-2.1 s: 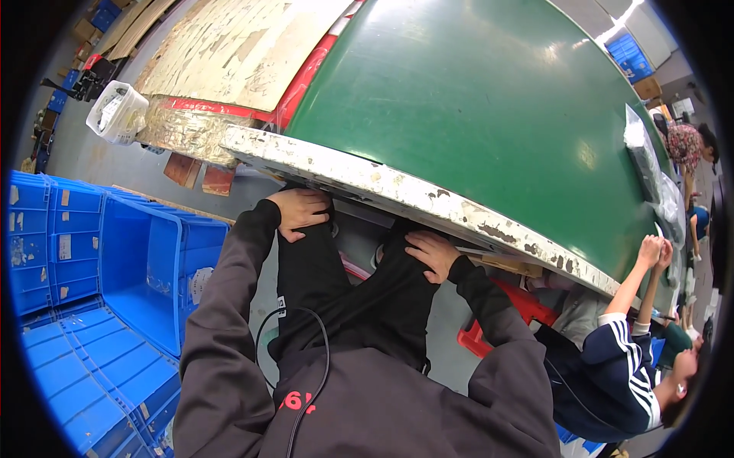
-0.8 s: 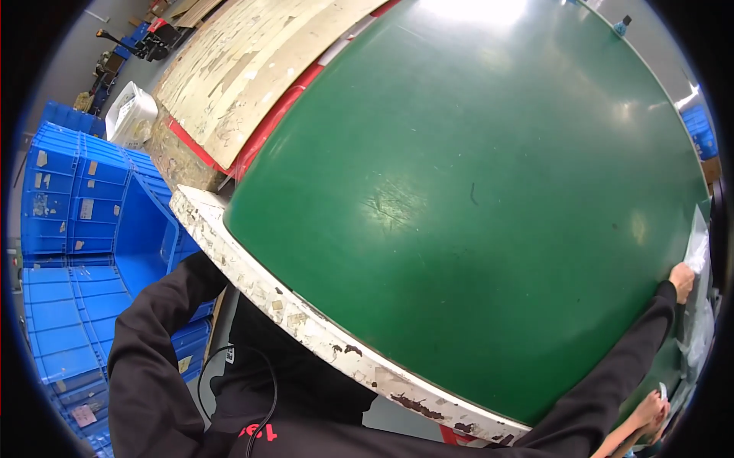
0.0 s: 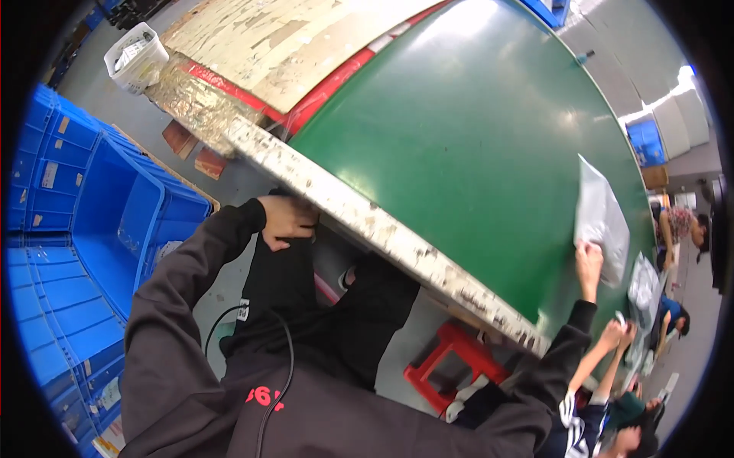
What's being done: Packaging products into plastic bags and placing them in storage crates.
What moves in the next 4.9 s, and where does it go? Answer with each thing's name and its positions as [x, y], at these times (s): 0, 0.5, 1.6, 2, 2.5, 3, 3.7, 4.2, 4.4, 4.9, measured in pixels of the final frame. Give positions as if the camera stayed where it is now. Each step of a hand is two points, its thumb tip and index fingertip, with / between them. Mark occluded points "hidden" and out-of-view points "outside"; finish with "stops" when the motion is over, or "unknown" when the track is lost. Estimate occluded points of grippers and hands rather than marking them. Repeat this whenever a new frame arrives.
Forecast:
dark product in translucent plastic bag: [601, 220] [319, 332] [274, 248] [265, 273] [294, 263] [295, 274] [132, 244] [145, 254] [154, 253] [157, 254]
left hand: [279, 249]/[306, 236] [310, 289]/[290, 221] [249, 291]/[201, 194] [223, 296]/[200, 219] [265, 277]/[233, 217] [271, 298]/[245, 248] [145, 260]/[118, 238] [152, 254]/[135, 244] [162, 264]/[146, 249] [164, 265]/[149, 249]
right hand: [587, 246]/[587, 253] [270, 368]/[288, 377] [391, 270]/[495, 141] [381, 292]/[369, 210] [376, 297]/[366, 227] [355, 308]/[320, 255] [264, 279]/[242, 237] [336, 290]/[338, 265] [340, 289]/[350, 265] [329, 291]/[349, 263]

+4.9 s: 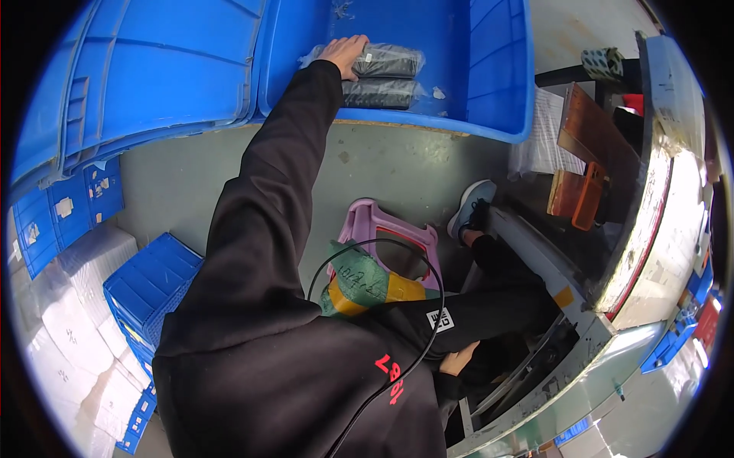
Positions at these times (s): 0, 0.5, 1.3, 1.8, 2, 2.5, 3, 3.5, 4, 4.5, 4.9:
left hand: [354, 75]/[366, 43] [348, 78]/[364, 47] [440, 154]/[452, 155] [436, 336]/[471, 297] [443, 336]/[481, 303] [454, 331]/[493, 308] [448, 324]/[458, 344] [447, 321]/[454, 327] [454, 315]/[461, 328] [461, 314]/[465, 328] [461, 324]/[470, 329]
right hand: [458, 337]/[479, 330] [460, 336]/[484, 330] [460, 330]/[483, 322] [456, 325]/[475, 321] [461, 329]/[482, 327] [473, 333]/[491, 331] [480, 346]/[494, 339] [473, 342]/[484, 328] [461, 329]/[474, 313] [465, 328]/[478, 313] [473, 342]/[484, 327]

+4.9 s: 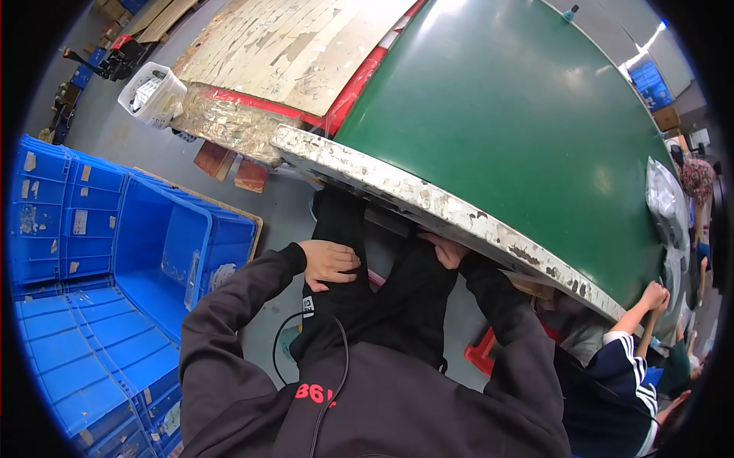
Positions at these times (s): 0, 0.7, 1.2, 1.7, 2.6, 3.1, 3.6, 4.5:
dark product in translucent plastic bag: [664, 200] [664, 200] [664, 200] [664, 200] [664, 200] [664, 200] [664, 196] [570, 184]
left hand: [328, 289]/[354, 276] [422, 361]/[457, 342] [436, 383]/[478, 343] [353, 294]/[363, 267] [332, 300]/[354, 286] [335, 301]/[357, 289] [337, 300]/[356, 287] [375, 254]/[390, 235]
right hand: [438, 251]/[421, 237] [434, 245]/[422, 236] [439, 243]/[425, 234] [430, 248]/[419, 237] [426, 251]/[421, 235] [642, 193]/[636, 199] [648, 196]/[645, 204] [540, 205]/[546, 193]

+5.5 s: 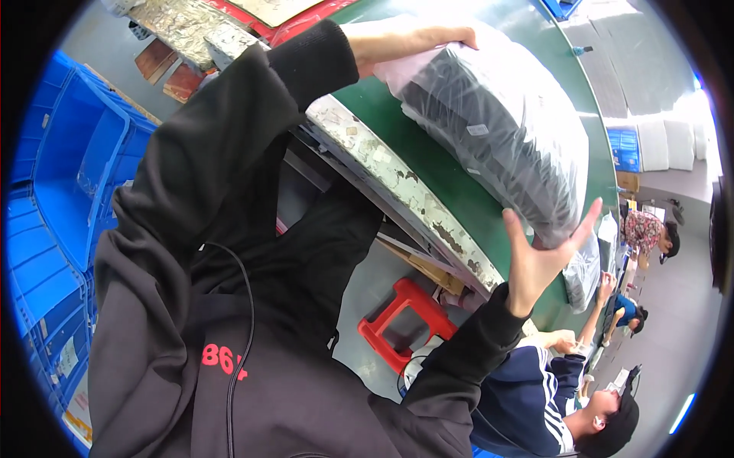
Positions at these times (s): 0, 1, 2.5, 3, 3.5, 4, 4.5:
dark product in translucent plastic bag: [493, 137] [67, 183] [111, 178] [91, 184] stops
dark product in translucent plastic bag: [520, 115] [520, 115] [520, 115] [520, 115] [472, 93] [424, 70] [385, 108]
left hand: [480, 46]/[478, 63] [64, 199]/[81, 182] [104, 208]/[95, 195] [103, 192]/[101, 172] [189, 197]/[196, 176] [233, 116]/[246, 90] [241, 52]/[263, 41]
right hand: [522, 207]/[592, 194] [104, 137]/[70, 119] [222, 208]/[216, 195] [254, 171]/[251, 136] [531, 156]/[525, 155] [505, 156]/[493, 147] [385, 278]/[405, 208]

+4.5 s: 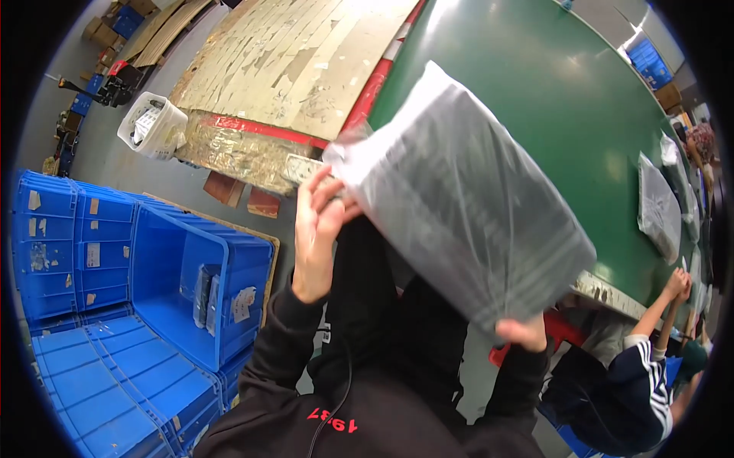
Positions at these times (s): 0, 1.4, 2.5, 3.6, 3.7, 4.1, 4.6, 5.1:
dark product in translucent plastic bag: [464, 200] [188, 290] [200, 288] [188, 287] stops
dark product in translucent plastic bag: [658, 208] [658, 208] [658, 208] [658, 208] [658, 208] [658, 208] [647, 197] [637, 198]
left hand: [332, 198]/[336, 169] [175, 316]/[180, 307] [192, 310]/[204, 315] [221, 292]/[226, 283] [249, 295]/[257, 286] [340, 306]/[346, 293] [348, 272]/[353, 270] [345, 266]/[350, 269]
right hand: [502, 329]/[504, 262] [333, 321]/[333, 308] [329, 324]/[331, 313] [335, 314]/[334, 308] [334, 315]/[335, 311] [464, 271]/[466, 274] [622, 194]/[619, 210] [610, 200]/[604, 210]

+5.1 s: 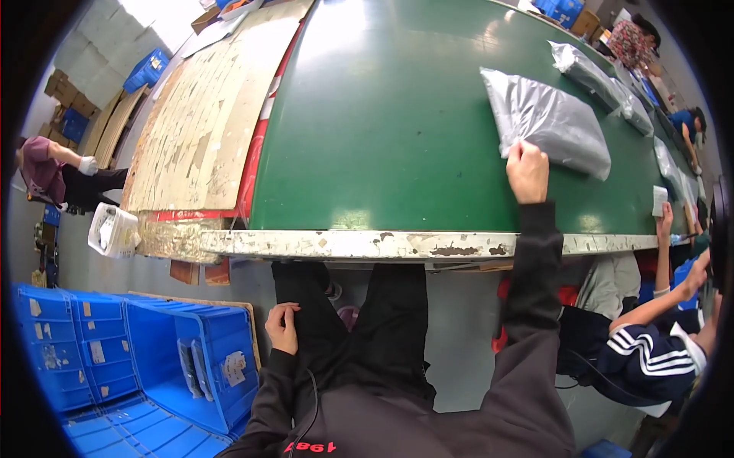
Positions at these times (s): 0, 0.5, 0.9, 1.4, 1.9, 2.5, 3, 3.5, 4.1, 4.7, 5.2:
dark product in translucent plastic bag: [547, 123] [310, 283] [272, 279] [240, 194] [329, 165] [321, 171] [305, 168] [311, 186] [284, 330] [299, 328] [282, 322]
left hand: [290, 308]/[296, 308] [279, 304]/[242, 297] [240, 290]/[216, 276] [227, 236]/[204, 187] [253, 182]/[263, 155] [254, 182]/[249, 160] [244, 180]/[247, 159] [256, 209]/[235, 180] [256, 356]/[232, 317] [261, 374]/[226, 337] [274, 365]/[244, 334]
right hand: [516, 141]/[517, 154] [301, 364]/[318, 374] [402, 279]/[406, 261] [301, 218]/[303, 141] [441, 141]/[396, 126] [435, 169]/[409, 139] [377, 203]/[397, 146] [380, 223]/[389, 183] [372, 307]/[379, 264] [385, 331]/[386, 287] [348, 337]/[351, 287]

